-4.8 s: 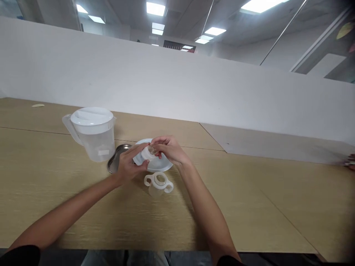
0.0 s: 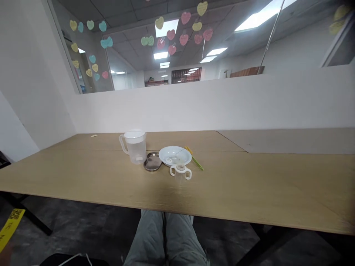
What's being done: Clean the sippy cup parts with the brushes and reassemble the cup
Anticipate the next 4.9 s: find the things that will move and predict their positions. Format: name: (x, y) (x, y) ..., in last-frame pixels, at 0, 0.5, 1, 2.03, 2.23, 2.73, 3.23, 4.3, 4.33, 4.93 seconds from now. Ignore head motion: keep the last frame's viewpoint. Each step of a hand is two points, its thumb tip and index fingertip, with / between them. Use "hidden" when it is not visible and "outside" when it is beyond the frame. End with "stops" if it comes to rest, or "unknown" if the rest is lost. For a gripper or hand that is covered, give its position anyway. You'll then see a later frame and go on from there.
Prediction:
yellow sponge brush with green handle: (194, 158) (194, 158) (194, 158) (200, 152) (199, 150) (194, 147) (193, 146) (189, 145) (188, 145) (186, 147)
straw with round valve disc: hidden hidden hidden hidden hidden hidden hidden (180, 141) (179, 139) (170, 136)

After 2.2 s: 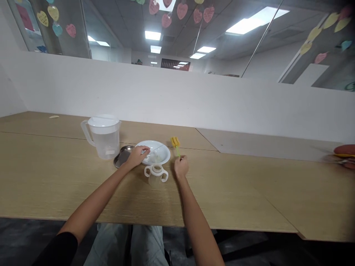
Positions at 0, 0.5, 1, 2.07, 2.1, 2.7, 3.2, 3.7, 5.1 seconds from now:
yellow sponge brush with green handle: (177, 148) (173, 145) (172, 144) (168, 143) (167, 143) (165, 144) (166, 143) (166, 142) (164, 146)
straw with round valve disc: hidden hidden hidden (159, 138) (158, 136) (148, 131) (133, 145) (121, 156) (121, 156)
clear dome cap: hidden hidden hidden hidden hidden (154, 155) (154, 155) hidden (156, 138)
left hand: (149, 149)/(150, 150) (155, 156)/(151, 156) (156, 162)/(153, 160) (159, 139)/(160, 138) (159, 137)/(159, 137) (148, 132)/(148, 132) (134, 149)/(131, 147) (151, 151)/(150, 148) (161, 143)/(160, 132)
right hand: (180, 158)/(179, 157) (179, 157)/(178, 155) (178, 157)/(177, 155) (176, 158)/(174, 155) (176, 158)/(174, 155) (175, 160)/(173, 157) (176, 159)/(173, 156) (176, 159)/(173, 156) (174, 160)/(171, 161)

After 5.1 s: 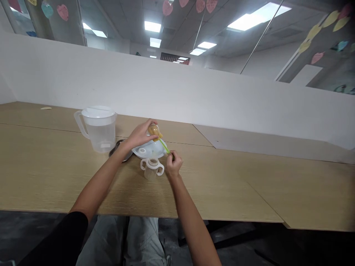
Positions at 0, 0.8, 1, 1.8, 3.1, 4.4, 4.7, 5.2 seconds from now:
yellow sponge brush with green handle: (161, 140) (165, 138) (165, 138) (170, 137) (164, 139) (171, 137) (161, 139) (161, 140)
white screw collar ring: (142, 150) (142, 150) (142, 150) (142, 150) (142, 150) (152, 127) (139, 138) (122, 153)
clear dome cap: (153, 131) (126, 150) (126, 149) (126, 146) stops
clear silicone spout: hidden (153, 152) (153, 152) (154, 139) hidden hidden hidden hidden
left hand: (157, 136)/(157, 125) (125, 151)/(132, 146) (126, 151)/(132, 144) (154, 137)/(156, 137) (129, 151)/(129, 147) (153, 131)/(157, 120) (139, 141)/(143, 133) (126, 155)/(126, 151)
right hand: (170, 155)/(167, 155) (173, 153)/(170, 153) (173, 153)/(169, 153) (176, 153)/(172, 155) (174, 154)/(171, 156) (177, 153)/(174, 157) (172, 155)/(170, 158) (172, 154)/(169, 157)

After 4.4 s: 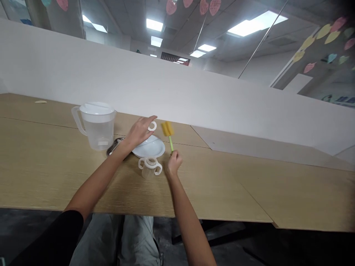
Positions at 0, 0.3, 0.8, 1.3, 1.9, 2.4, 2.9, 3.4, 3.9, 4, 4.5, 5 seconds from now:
clear sippy cup with white handles: (150, 167) (150, 167) (150, 167) (150, 167) (153, 160) (172, 147) (150, 124) (141, 128) (142, 134) (146, 137) (143, 133) (139, 132)
yellow sponge brush with green handle: (170, 137) (159, 139) (158, 140) (159, 139) (163, 137) (163, 132) (172, 132) (157, 141) (156, 145) (157, 146) (157, 142) (176, 136)
white screw collar ring: (152, 126) (138, 137) (121, 151) stops
left hand: (152, 130)/(157, 119) (138, 140)/(142, 132) (123, 153)/(124, 149) (127, 150)/(126, 144) (151, 163)/(158, 153) (176, 155)/(176, 139) (153, 131)/(152, 117) (144, 132)/(152, 127) (145, 139)/(151, 136) (149, 143)/(155, 140) (145, 139)/(151, 132) (143, 134)/(147, 131)
right hand: (175, 153)/(171, 157) (170, 154)/(167, 157) (170, 154)/(167, 157) (170, 154)/(167, 157) (171, 152)/(168, 155) (169, 151)/(167, 147) (175, 151)/(170, 150) (167, 155)/(164, 155) (167, 156)/(163, 156) (166, 156)/(162, 157) (170, 154)/(166, 156) (186, 153)/(181, 156)

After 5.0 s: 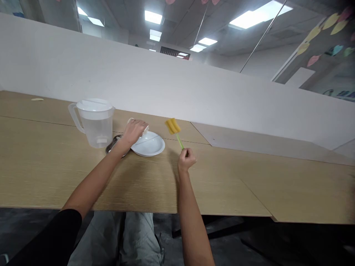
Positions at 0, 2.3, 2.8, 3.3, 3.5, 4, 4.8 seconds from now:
clear sippy cup with white handles: (139, 129) (151, 162) stops
yellow sponge brush with green handle: (176, 133) (164, 149) stops
left hand: (143, 131)/(147, 128) (121, 146)/(120, 144) (124, 146)/(121, 146) (122, 143)/(122, 140) (118, 135)/(121, 134) (146, 115)/(147, 117) (150, 108)/(147, 108)
right hand: (186, 150)/(181, 153) (167, 152)/(165, 157) (168, 140)/(165, 141) (159, 133)/(159, 136) (158, 134)/(158, 133) (155, 134)/(158, 136) (156, 124)/(154, 128)

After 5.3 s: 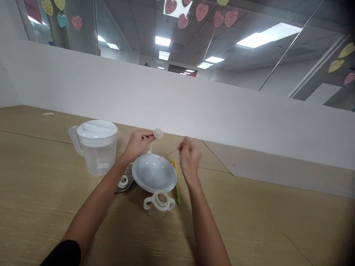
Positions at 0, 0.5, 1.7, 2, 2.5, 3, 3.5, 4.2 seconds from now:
thin wire straw brush: (173, 152) (197, 158) (180, 148) (175, 150) (188, 152) (217, 158) (180, 158) (154, 176)
straw with round valve disc: (156, 136) (164, 142) (171, 150) (172, 153) (176, 153) (165, 160) (154, 174) (167, 163)
left hand: (157, 136)/(158, 136) (163, 142)/(166, 142) (168, 151)/(172, 153) (169, 153)/(171, 157) (172, 155)/(174, 156) (160, 160)/(162, 161) (148, 171)/(153, 174) (161, 165)/(164, 170)
right hand: (186, 139)/(178, 152) (209, 157)/(190, 161) (185, 144)/(176, 152) (199, 144)/(186, 152) (211, 140)/(195, 149) (286, 145)/(256, 157) (196, 138)/(191, 147) (175, 151)/(173, 155)

